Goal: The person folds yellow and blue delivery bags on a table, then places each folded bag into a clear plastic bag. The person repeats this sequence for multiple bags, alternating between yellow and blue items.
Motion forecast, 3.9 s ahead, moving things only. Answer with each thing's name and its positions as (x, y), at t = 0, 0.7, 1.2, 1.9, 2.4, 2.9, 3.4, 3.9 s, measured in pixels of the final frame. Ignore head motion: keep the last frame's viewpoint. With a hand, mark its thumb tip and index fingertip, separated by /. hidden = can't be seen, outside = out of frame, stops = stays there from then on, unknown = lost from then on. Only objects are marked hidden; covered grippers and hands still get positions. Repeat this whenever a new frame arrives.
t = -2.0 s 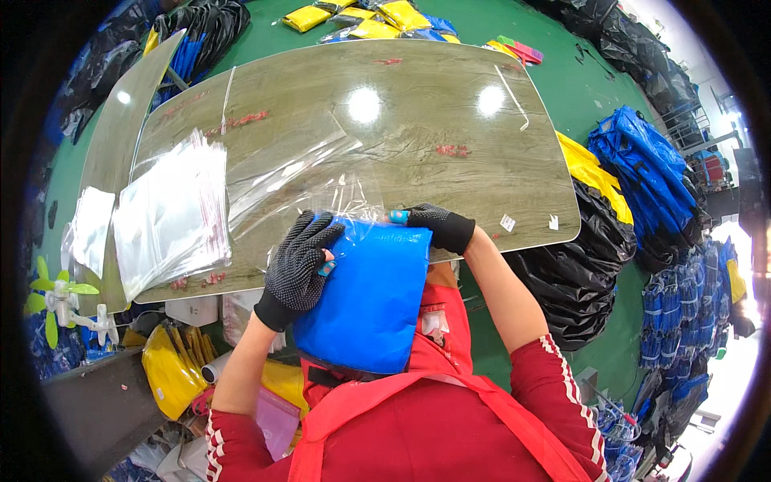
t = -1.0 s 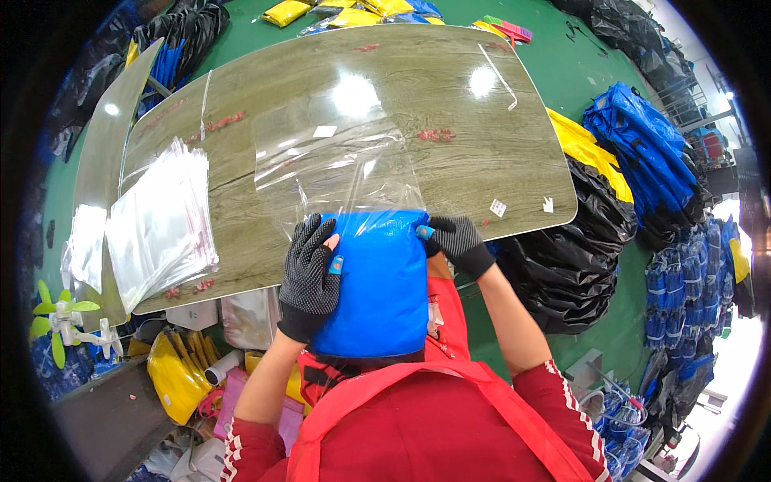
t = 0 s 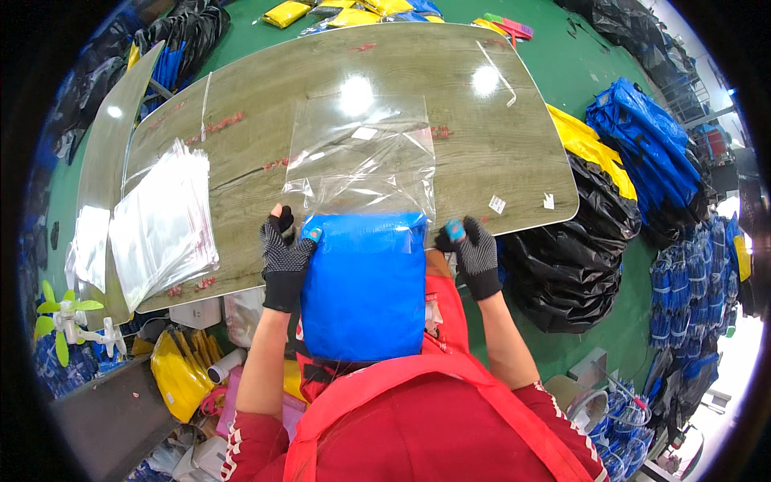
folded blue and black delivery bag: (364, 287) (382, 294) (377, 295) (400, 299) (374, 303) (398, 302) (377, 300) (391, 302)
clear plastic bag: (361, 169) (378, 201) (378, 231) (386, 231) (366, 232) (386, 239) (373, 265) (389, 276)
left hand: (308, 225)/(282, 202) (311, 271)/(323, 268) (287, 290)/(308, 277) (366, 330)/(361, 297) (325, 307)/(308, 264) (364, 341)/(358, 295) (335, 306)/(341, 282) (358, 314)/(354, 294)
right hand: (441, 228)/(443, 227) (426, 288)/(415, 279) (431, 339)/(427, 286) (432, 282)/(431, 261) (418, 348)/(417, 304) (446, 291)/(434, 266) (421, 326)/(414, 300) (434, 302)/(428, 280)

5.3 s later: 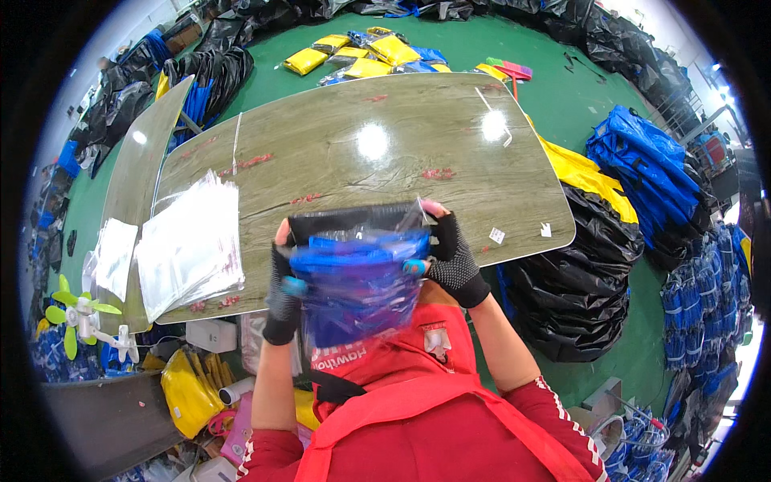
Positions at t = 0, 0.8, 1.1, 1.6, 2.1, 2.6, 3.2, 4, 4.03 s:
folded blue and black delivery bag: (359, 275) (365, 295) (376, 287) (401, 191) (381, 174) (388, 284) (398, 287) (384, 281) (386, 283)
clear plastic bag: (359, 275) (365, 289) (371, 257) (402, 177) (381, 154) (384, 261) (393, 265) (384, 278) (386, 279)
left hand: (316, 275)/(288, 224) (299, 251)/(301, 246) (288, 167)/(301, 173) (355, 102)/(363, 91) (296, 114)/(311, 131) (301, 192)/(320, 194) (328, 211)/(334, 196) (278, 249)/(298, 242) (290, 265)/(307, 256)
right hand: (406, 267)/(423, 202) (433, 222)/(434, 216) (399, 122)/(401, 125) (377, 46)/(355, 50) (450, 121)/(439, 112) (408, 174)/(412, 171) (344, 194)/(340, 186) (457, 238)/(437, 229) (458, 250)/(436, 240)

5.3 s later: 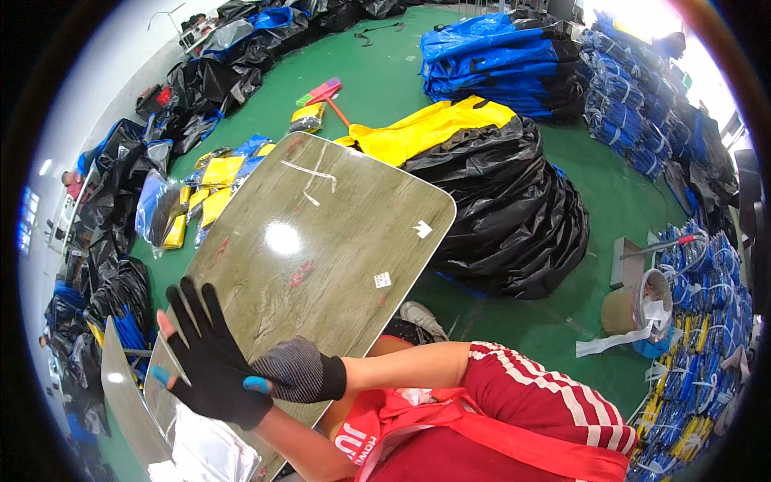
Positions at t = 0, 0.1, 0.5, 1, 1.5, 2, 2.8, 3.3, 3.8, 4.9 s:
yellow and black delivery bag: (440, 142) (440, 142) (432, 133) (443, 132) (353, 217) (338, 322) (322, 307) (291, 320) (297, 313) (334, 357)
left hand: (153, 379)/(150, 309) (184, 362)/(158, 299) (281, 277)/(254, 269) (463, 287)/(469, 267) (259, 309)/(246, 294) (228, 373)/(243, 369) (381, 323)/(356, 284) (365, 284)/(337, 253) (372, 283)/(353, 253) (289, 351)/(270, 330)
right hand: (257, 392)/(268, 384) (281, 377)/(292, 370) (433, 166)/(429, 149) (497, 146)/(499, 140) (552, 240)/(530, 244) (422, 202)/(430, 186) (354, 152)/(368, 138) (328, 169)/(334, 123) (291, 189)/(279, 155) (346, 282)/(323, 255)

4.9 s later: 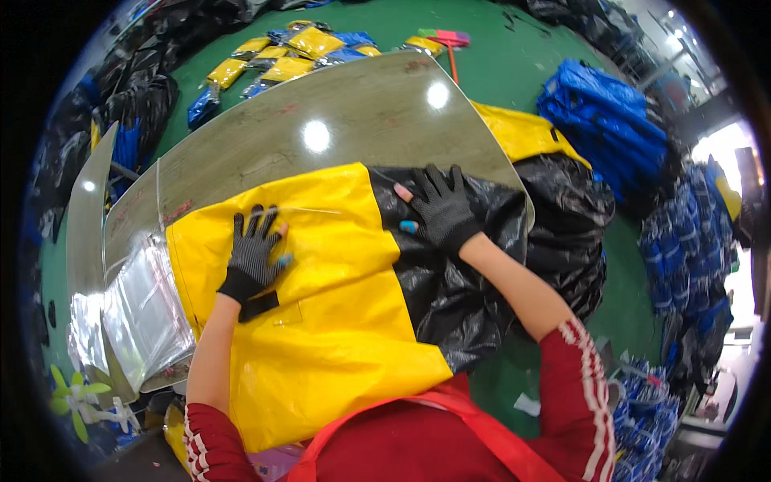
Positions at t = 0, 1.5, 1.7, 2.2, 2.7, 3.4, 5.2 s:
yellow and black delivery bag: (349, 289) (335, 242) (310, 248) (323, 255) (351, 256) (335, 248) (316, 275)
left hand: (296, 253)/(287, 220) (280, 309)/(296, 281) (204, 360)/(203, 335) (243, 295)/(221, 264) (372, 282)/(387, 251) (207, 334)/(197, 316) (376, 335)/(386, 317)
right hand: (402, 222)/(397, 183) (410, 217)/(418, 208) (416, 216)/(422, 205) (403, 225)/(424, 211) (416, 270)/(418, 257) (401, 184)/(420, 184) (354, 278)/(345, 231)

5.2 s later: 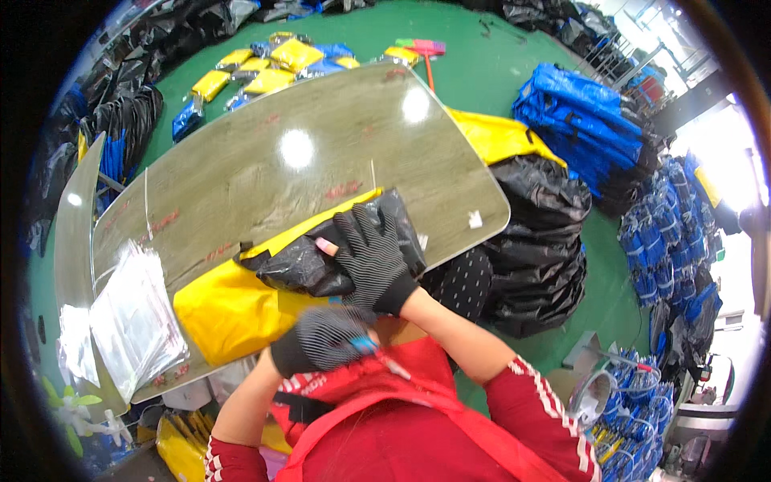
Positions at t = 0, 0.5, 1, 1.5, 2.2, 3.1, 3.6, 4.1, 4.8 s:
yellow and black delivery bag: (301, 275) (301, 283) (289, 275) (361, 239) (372, 233) (351, 242) (356, 246) (350, 242) (322, 274)
left hand: (361, 331)/(370, 314) (270, 301)/(248, 265) (193, 310)/(211, 297) (358, 250)/(359, 216) (418, 279)/(420, 239) (414, 242)/(425, 198) (402, 251)/(411, 212) (399, 254)/(404, 235) (299, 226)/(307, 208)
right hand: (338, 277)/(328, 232) (302, 286)/(308, 243) (277, 296)/(268, 273) (339, 315)/(341, 284) (425, 217)/(439, 188) (459, 205)/(471, 174) (479, 205)/(490, 207) (421, 207)/(425, 179) (361, 271)/(352, 235)

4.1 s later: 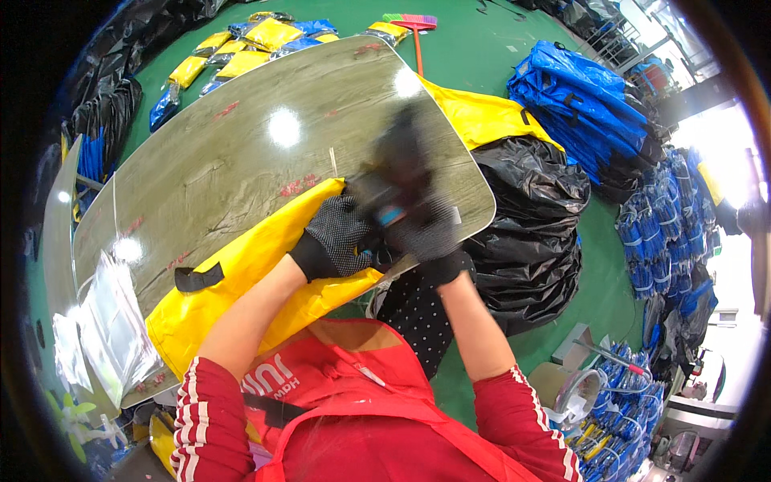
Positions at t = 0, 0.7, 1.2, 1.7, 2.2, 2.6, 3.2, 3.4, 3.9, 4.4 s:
yellow and black delivery bag: (307, 247) (277, 286) (282, 287) (252, 295) (312, 246) (307, 255) (313, 302) (288, 288) (281, 349) (306, 326)
left hand: (366, 256)/(372, 234) (248, 235)/(257, 213) (213, 306)/(187, 277) (185, 355)/(192, 320) (375, 231)/(381, 188) (349, 198)/(346, 156) (248, 252)/(294, 244) (272, 326)/(265, 307) (276, 310)/(271, 277) (121, 300)/(119, 302)
right hand: (385, 208)/(390, 174) (319, 282)/(308, 241) (270, 277)/(274, 220) (282, 311)/(264, 297) (308, 322)/(298, 295) (339, 241)/(356, 185) (362, 295)/(357, 269) (330, 305)/(330, 277) (311, 331)/(294, 303) (344, 315)/(333, 296)

